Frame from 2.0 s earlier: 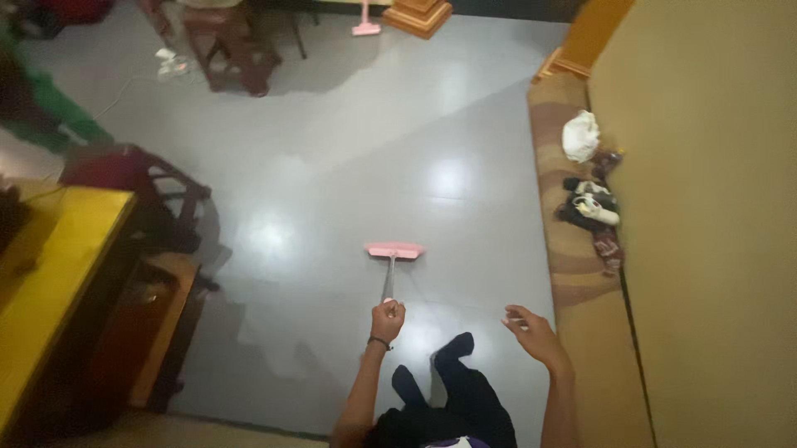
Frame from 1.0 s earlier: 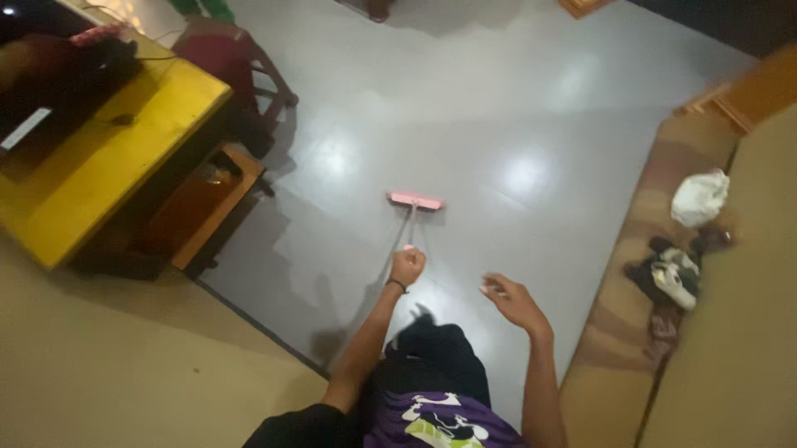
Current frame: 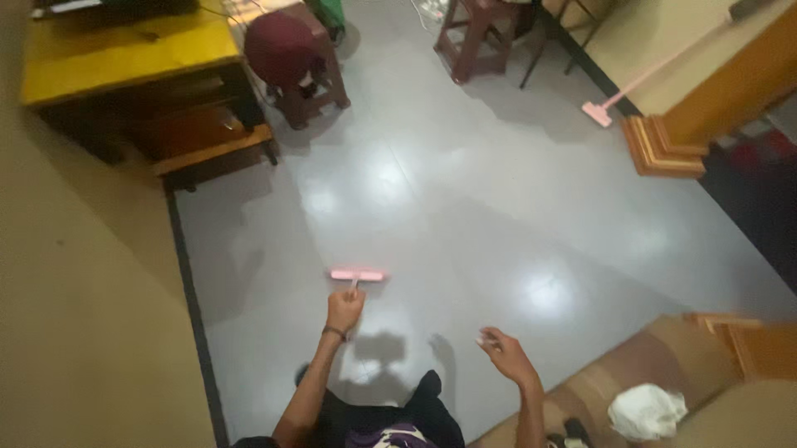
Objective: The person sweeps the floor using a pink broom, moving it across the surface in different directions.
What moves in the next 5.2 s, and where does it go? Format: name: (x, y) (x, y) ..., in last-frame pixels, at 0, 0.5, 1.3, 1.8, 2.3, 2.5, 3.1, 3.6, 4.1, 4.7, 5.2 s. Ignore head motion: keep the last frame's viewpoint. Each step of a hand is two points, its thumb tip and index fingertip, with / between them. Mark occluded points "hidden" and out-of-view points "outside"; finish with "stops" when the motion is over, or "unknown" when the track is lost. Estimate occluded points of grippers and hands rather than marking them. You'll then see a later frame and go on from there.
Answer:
pink broom with grey handle: (356, 279) (325, 299) (301, 248) (286, 221) (259, 207) (228, 223) (244, 210) (202, 185) (210, 168) (184, 168) (193, 157)
left hand: (362, 291)/(355, 306) (324, 322)/(315, 337) (256, 269)/(240, 277) (238, 197)/(223, 204) (225, 224)/(209, 223) (212, 231)/(203, 232) (232, 234)/(221, 234) (194, 216)/(186, 220) (210, 227)/(203, 233) (207, 185)/(192, 191) (179, 159)/(163, 168)
right hand: (478, 334)/(481, 324) (406, 334)/(410, 323) (336, 268)/(346, 258) (309, 283)/(323, 279) (239, 294)/(255, 297) (230, 318)/(248, 323) (222, 296)/(242, 300) (212, 247)/(229, 248) (219, 227)/(236, 226) (235, 244)/(254, 246) (217, 235)/(236, 235)

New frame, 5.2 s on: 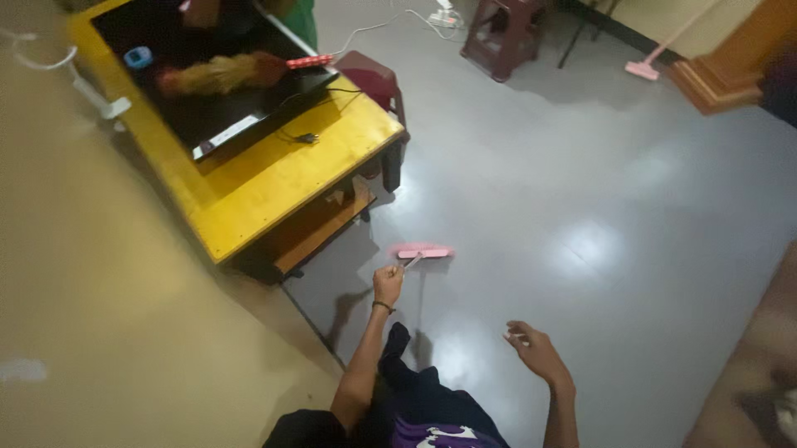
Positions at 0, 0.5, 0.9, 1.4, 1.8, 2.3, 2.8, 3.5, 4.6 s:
pink broom with grey handle: (418, 256) (462, 306) (500, 286) (469, 264) (452, 256) (449, 238) (428, 223) (473, 229) (451, 259)
left hand: (402, 264)/(394, 279) (471, 325)/(460, 335) (515, 351)/(500, 353) (462, 311)/(448, 310) (433, 270)/(419, 273) (445, 253)/(428, 251) (405, 252)/(392, 252) (426, 241)/(409, 238) (407, 287)/(399, 290)
right hand: (506, 335)/(508, 325) (538, 374)/(542, 368) (541, 376)/(548, 372) (503, 333)/(512, 331) (463, 297)/(471, 294) (457, 298)/(465, 297) (440, 280)/(450, 280) (431, 282)/(440, 283) (451, 308)/(460, 306)

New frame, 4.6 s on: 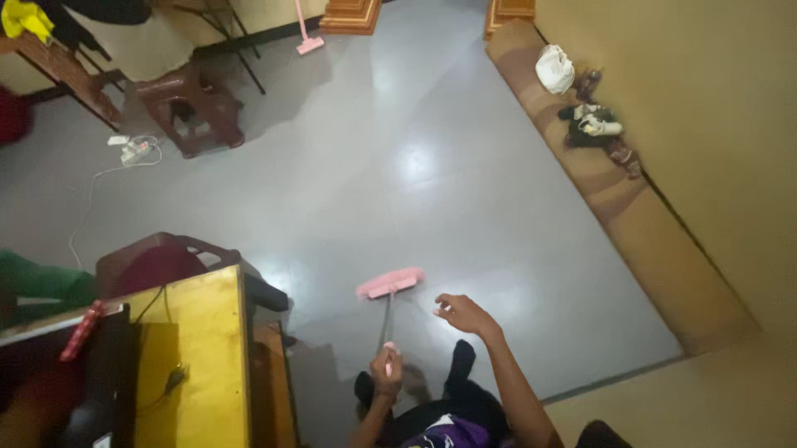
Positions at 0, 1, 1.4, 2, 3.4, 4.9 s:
pink broom with grey handle: (392, 291) (383, 233) (426, 228) (445, 155) (542, 47) (486, 227)
left hand: (398, 347)/(397, 356) (356, 301)/(353, 296) (411, 265)/(407, 268) (434, 211)/(434, 206) (573, 96)/(563, 100) (543, 228)/(530, 236)
right hand: (435, 316)/(436, 305) (468, 287)/(472, 281) (505, 259)/(507, 255) (483, 206)/(478, 208) (579, 69)/(576, 67) (530, 194)/(535, 188)

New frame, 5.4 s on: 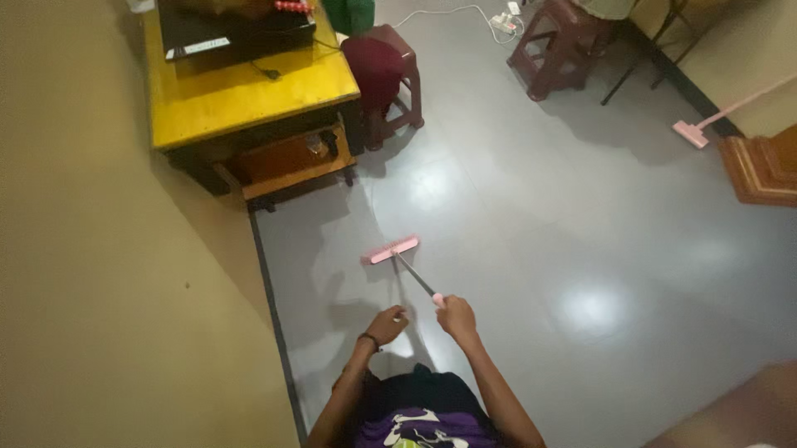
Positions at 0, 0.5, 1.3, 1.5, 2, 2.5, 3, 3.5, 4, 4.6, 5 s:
pink broom with grey handle: (395, 255) (369, 227) (372, 284) (391, 355) outside (444, 342) (426, 288) (416, 407) (413, 392) (441, 297) (447, 293)
left hand: (408, 319)/(406, 309) (373, 282)/(372, 275) (344, 326)/(348, 317) (362, 383)/(368, 368) outside (357, 374)/(363, 361) (347, 358)/(351, 345) (372, 445)/(380, 428) (388, 428)/(397, 415) (352, 301)/(360, 293) (355, 288)/(361, 282)
right hand: (437, 306)/(442, 306) (396, 268)/(399, 270) (408, 362)/(418, 377) outside outside outside (429, 386)/(434, 389) outside outside (433, 384)/(437, 391) (436, 353)/(441, 369)

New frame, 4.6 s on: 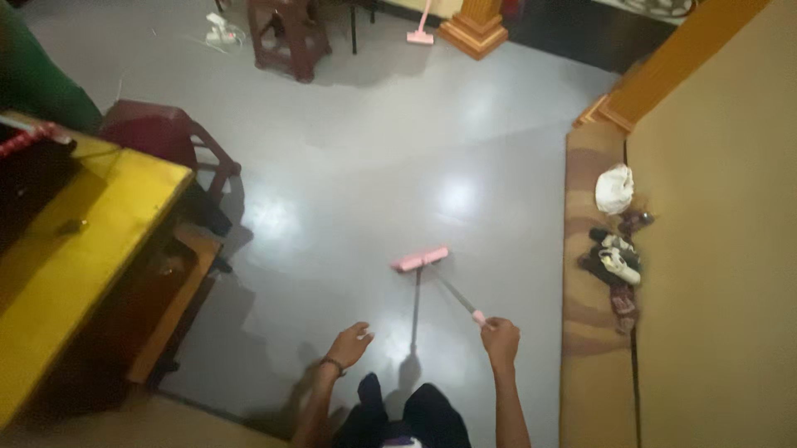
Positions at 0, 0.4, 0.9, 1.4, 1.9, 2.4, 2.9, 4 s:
pink broom with grey handle: (426, 263) (424, 257) (487, 278) (552, 228) (578, 190) (570, 116) (566, 112) (572, 208)
left hand: (373, 334)/(368, 324) (366, 323)/(361, 316) (407, 306)/(402, 299) (539, 275)/(534, 268) (532, 217)/(525, 213) (562, 143)/(556, 142) (525, 125)/(521, 125) (572, 233)/(564, 227)
right hand: (482, 317)/(487, 319) (460, 300)/(472, 305) (524, 341)/(535, 371) (559, 292)/(559, 286) (597, 225)/(601, 230) (590, 146)/(595, 152) (571, 143)/(573, 144) (615, 279)/(617, 281)

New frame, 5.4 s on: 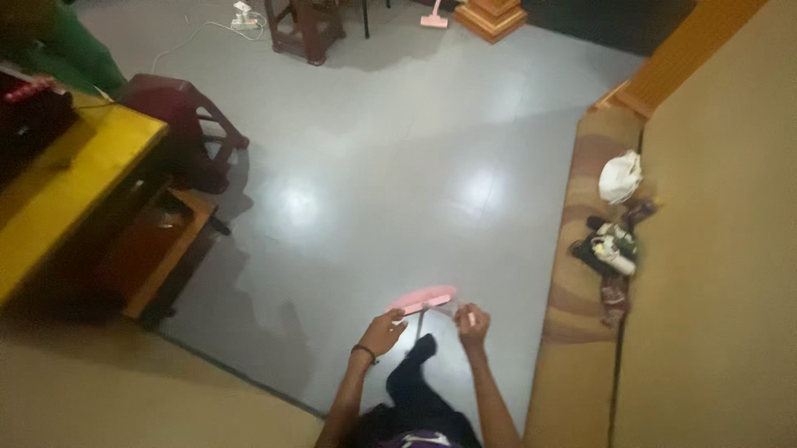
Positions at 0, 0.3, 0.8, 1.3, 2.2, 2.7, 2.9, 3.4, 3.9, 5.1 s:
pink broom with grey handle: (427, 304) (431, 296) (423, 250) (462, 304) (486, 332) (501, 275) (500, 268) (494, 257) (508, 227) (523, 136)
left hand: (406, 322)/(403, 311) (417, 327)/(415, 316) (402, 314)/(399, 303) (418, 331)/(417, 321) (404, 322)/(399, 310) (446, 345)/(445, 332) (436, 328)/(433, 316) (410, 310)/(405, 300) (423, 266)/(415, 259) (529, 196)/(522, 189)
right hand: (460, 301)/(459, 315) (480, 287)/(473, 301) (438, 290)/(433, 297) (521, 335)/(514, 344) (533, 390)/(518, 393) (531, 330)/(522, 339) (556, 314)/(546, 316) (560, 264)/(553, 272) (561, 213)/(559, 226) (560, 144)/(566, 156)

